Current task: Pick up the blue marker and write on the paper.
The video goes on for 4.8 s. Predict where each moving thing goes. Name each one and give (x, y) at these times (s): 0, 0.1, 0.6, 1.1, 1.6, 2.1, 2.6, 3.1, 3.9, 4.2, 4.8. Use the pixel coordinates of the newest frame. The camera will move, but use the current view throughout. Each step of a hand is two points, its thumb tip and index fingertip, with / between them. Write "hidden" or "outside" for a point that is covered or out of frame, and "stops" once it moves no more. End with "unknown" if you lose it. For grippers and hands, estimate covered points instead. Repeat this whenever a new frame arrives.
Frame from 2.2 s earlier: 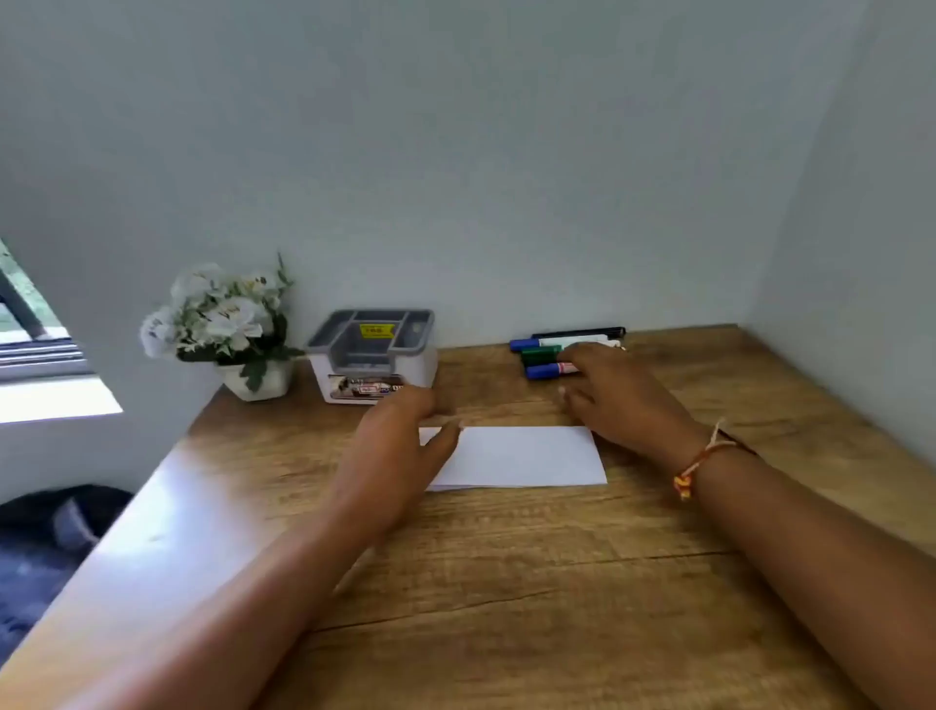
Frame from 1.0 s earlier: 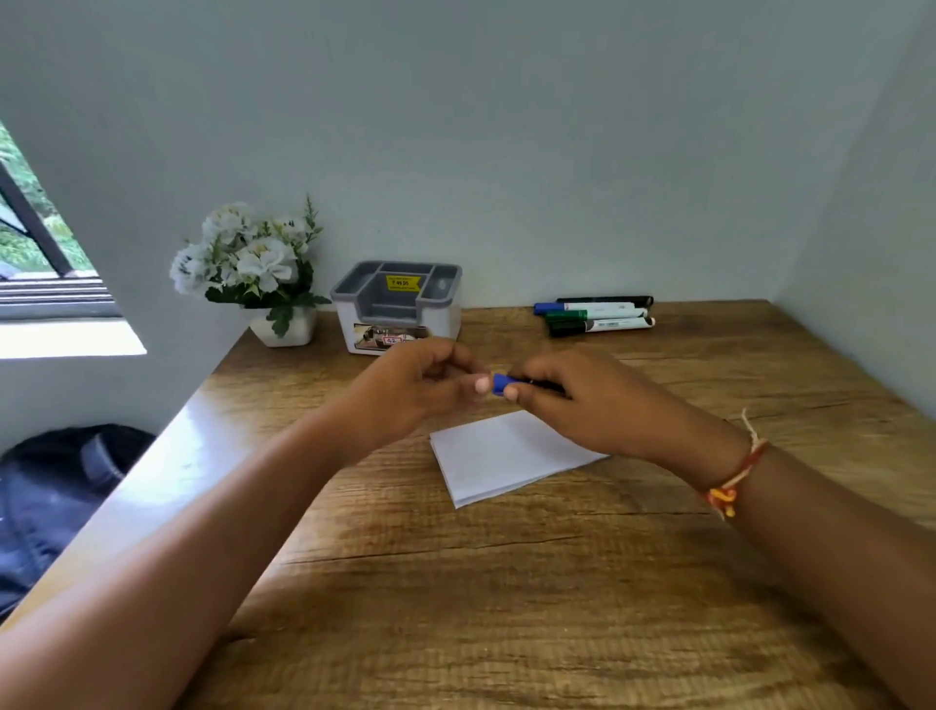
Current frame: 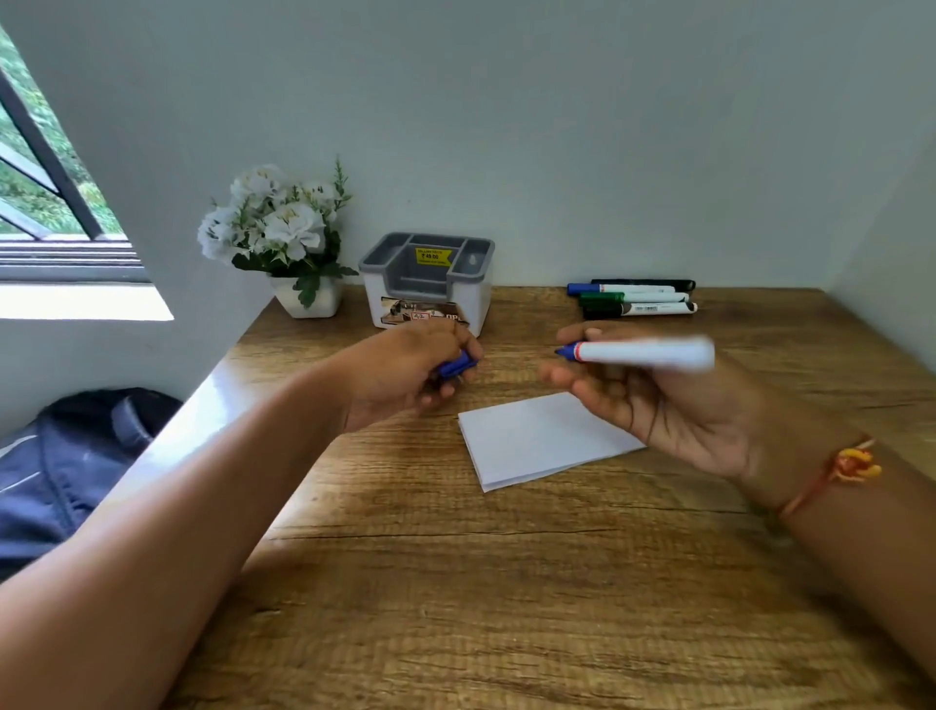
blue whiteboard marker: (636, 353) (630, 302) (580, 447) (550, 412) (541, 418) (542, 419) (546, 414) (553, 410) (557, 416) (559, 413) (553, 424)
blue marker cap: (455, 366) (452, 372) (440, 401) stops
left hand: (458, 353)/(479, 364) (473, 370)/(474, 389) (466, 444)/(482, 421) (467, 442)/(493, 422) stops
right hand: (588, 339)/(559, 337) (581, 352)/(552, 341) (512, 455)/(509, 425) (488, 430)/(480, 431) (483, 443)/(482, 445) (483, 445)/(484, 447) (490, 438)/(491, 438) (492, 435)/(501, 433) (496, 449)/(497, 446) (496, 445)/(497, 442) (493, 459)/(495, 457)

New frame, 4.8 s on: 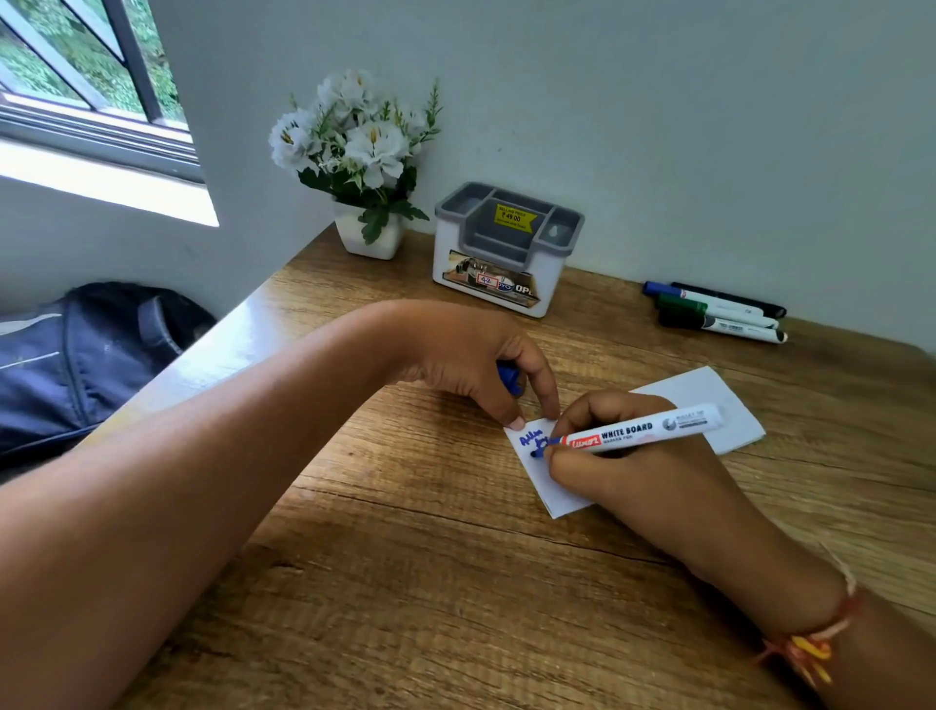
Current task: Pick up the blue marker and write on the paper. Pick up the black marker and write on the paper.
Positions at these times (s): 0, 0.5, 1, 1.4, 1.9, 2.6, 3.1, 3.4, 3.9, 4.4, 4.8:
blue whiteboard marker: (630, 433) (686, 384) (736, 364) (720, 372) (687, 362) (529, 189) (485, 210) (475, 213) stops
black marker with white barrel: (722, 326) (722, 326) (722, 326) (722, 326) (722, 326) (722, 326) (722, 326) (722, 326) (681, 321) (681, 337) (685, 286)
blue marker cap: (509, 378) (512, 358) (581, 337) (583, 346) (597, 347) (485, 153) (471, 182) (461, 192) stops
black marker cap: (680, 319) (680, 319) (680, 319) (680, 319) (680, 319) (680, 319) (680, 319) (680, 319) (678, 319) (672, 336) (662, 273)
left hand: (521, 422)/(552, 414) (528, 402)/(552, 370) (571, 363)/(581, 338) (576, 372)/(591, 346) (587, 352)/(603, 347) (488, 163)/(492, 139) (486, 188)/(480, 155) (480, 216)/(458, 160) (586, 348)/(596, 310) (597, 351)/(605, 314) (606, 324)/(598, 289)
right hand: (553, 455)/(555, 454) (599, 379)/(599, 363) (694, 328)/(656, 326) (674, 335)/(642, 336) (652, 342)/(643, 351) (693, 302)/(680, 282) (647, 327)/(646, 300) (628, 341)/(627, 309) (703, 331)/(702, 299) (687, 338)/(686, 316) (675, 286)/(666, 264)

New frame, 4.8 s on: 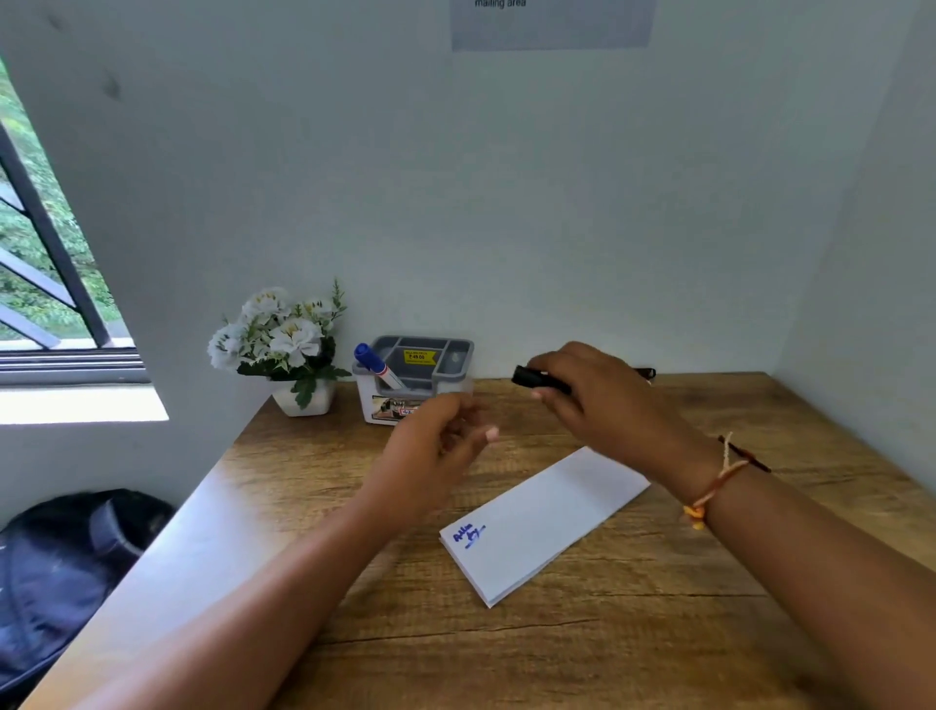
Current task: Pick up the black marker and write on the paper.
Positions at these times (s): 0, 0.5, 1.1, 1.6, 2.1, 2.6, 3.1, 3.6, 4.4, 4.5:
black marker with white barrel: (553, 382) (529, 463) (527, 468) (549, 459) (572, 459) (548, 476) (529, 501) (531, 499) (537, 492) (537, 489)
folded white paper: (544, 517) (544, 517) (544, 517) (544, 517) (529, 528) (516, 528) stops
black marker cap: (531, 378) (498, 458) (483, 447) (471, 438) (440, 483) (427, 482) stops
left hand: (494, 430)/(485, 403) (498, 447)/(496, 454) (498, 450)/(497, 456) (462, 431)/(481, 430) (471, 460)/(470, 468) (452, 529)/(476, 507) stops
right hand: (535, 389)/(527, 373) (496, 455)/(487, 473) (496, 461)/(491, 467) (538, 458)/(518, 433) (515, 450)/(509, 462) (492, 462)/(477, 487) (481, 520)/(478, 518) (484, 517)/(482, 515) (493, 510)/(489, 512) (493, 508)/(490, 507)

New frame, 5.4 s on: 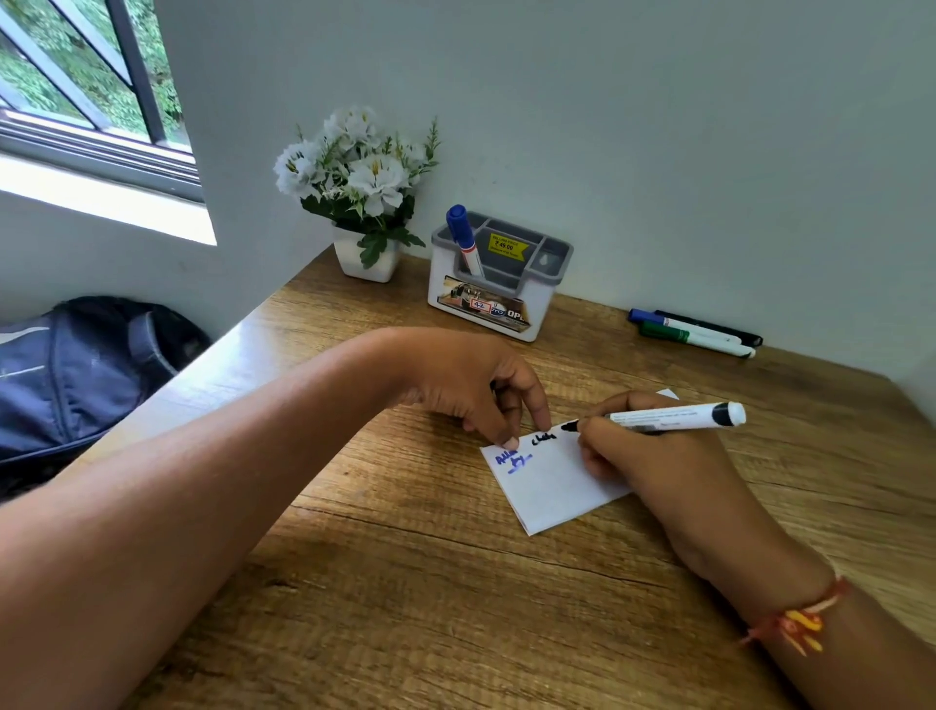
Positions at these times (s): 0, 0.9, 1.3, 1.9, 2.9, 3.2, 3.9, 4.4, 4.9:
black marker with white barrel: (655, 420) (634, 446) (640, 443) (646, 439) (702, 396) (696, 398) (681, 383) (596, 254) (540, 237)
black marker cap: (496, 388) (495, 386) (496, 387) (496, 386) (542, 324) (562, 342) (605, 348) (544, 224) (530, 216)
left hand: (511, 443)/(542, 425) (511, 443)/(542, 427) (510, 444)/(542, 427) (510, 442)/(544, 427) (543, 309)/(567, 323) (566, 319)/(583, 348) (599, 342)/(616, 343) (546, 221)/(548, 197) (543, 218)/(549, 188)
right hand: (585, 431)/(585, 440) (562, 454)/(561, 457) (566, 452)/(564, 456) (569, 444)/(568, 448) (668, 361)/(636, 351) (661, 368)/(651, 355) (671, 362)/(649, 356) (681, 332)/(671, 313) (635, 355)/(647, 322)

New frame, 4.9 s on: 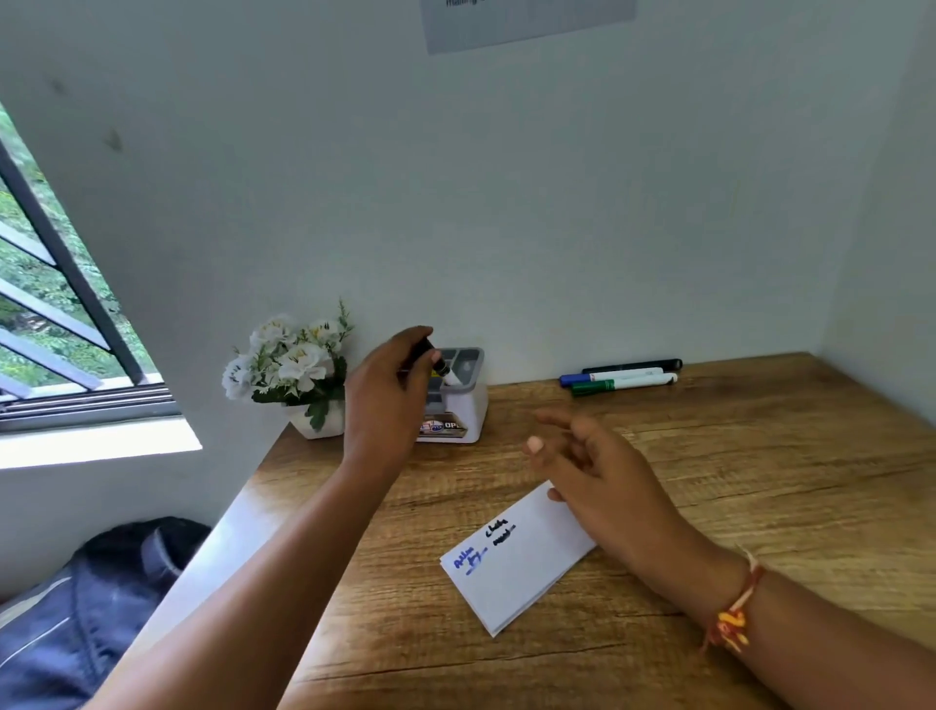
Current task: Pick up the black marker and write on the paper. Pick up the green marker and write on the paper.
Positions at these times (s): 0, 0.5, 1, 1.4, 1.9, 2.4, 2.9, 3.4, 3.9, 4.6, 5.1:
black marker with white barrel: (436, 363) (453, 376) stops
green marker: (623, 384) (623, 384) (600, 393) (588, 389) (542, 450) (548, 466) (602, 480) (588, 503) (586, 464) (570, 488) (571, 489)
black marker cap: (423, 350) (451, 375) stops
green marker cap: (591, 388) (591, 388) (590, 396) (580, 392) (516, 448) (524, 461) (475, 451) (465, 474) (459, 500) stops
left hand: (427, 352)/(426, 327) (476, 431)/(468, 404) (495, 464)/(494, 432) (497, 461)/(495, 433) (506, 460)/(510, 450) (509, 465)/(504, 462) (460, 438)/(481, 443) (460, 457)/(482, 463) (492, 527)/(504, 515) stops
right hand: (528, 437)/(533, 404) (546, 426)/(555, 389) (598, 403)/(600, 379) (588, 395)/(596, 388) (506, 455)/(511, 466) (511, 472)/(489, 460) (556, 433)/(539, 439) (525, 509)/(523, 503) (529, 456)/(509, 471) (514, 517)/(514, 516) (517, 520)/(512, 519)

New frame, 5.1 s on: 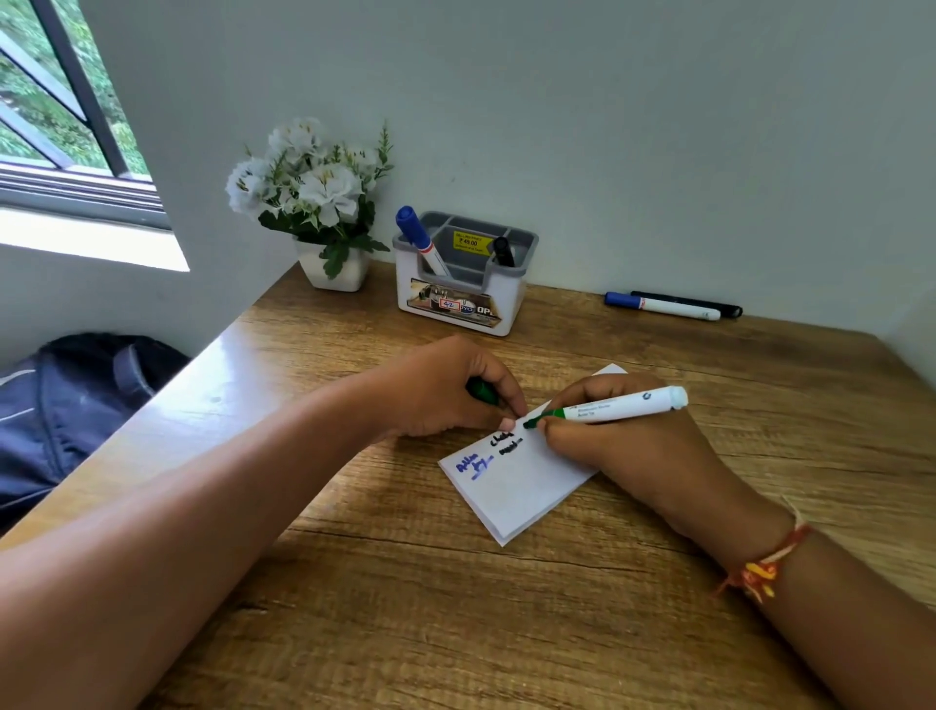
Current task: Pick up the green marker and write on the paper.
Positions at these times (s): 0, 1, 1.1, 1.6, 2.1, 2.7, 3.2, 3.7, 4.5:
green marker: (610, 408) (615, 405) (616, 404) (627, 406) (622, 419) (620, 420) (624, 418) (658, 375) (636, 376)
green marker cap: (484, 389) (483, 390) (483, 391) (483, 391) (484, 391) (486, 392) (485, 392) (496, 352) (560, 361)
left hand: (514, 425)/(529, 413) (513, 426)/(532, 413) (514, 426)/(532, 415) (516, 427)/(530, 413) (519, 425)/(531, 410) (519, 427)/(534, 412) (520, 427)/(537, 411) (508, 372)/(525, 347) (540, 352)/(555, 355)
right hand: (548, 425)/(544, 423) (556, 422)/(556, 423) (557, 420)/(556, 424) (564, 419)/(564, 425) (556, 435)/(552, 431) (553, 439)/(553, 437) (558, 435)/(560, 435) (596, 364)/(588, 348) (601, 358)/(598, 359)

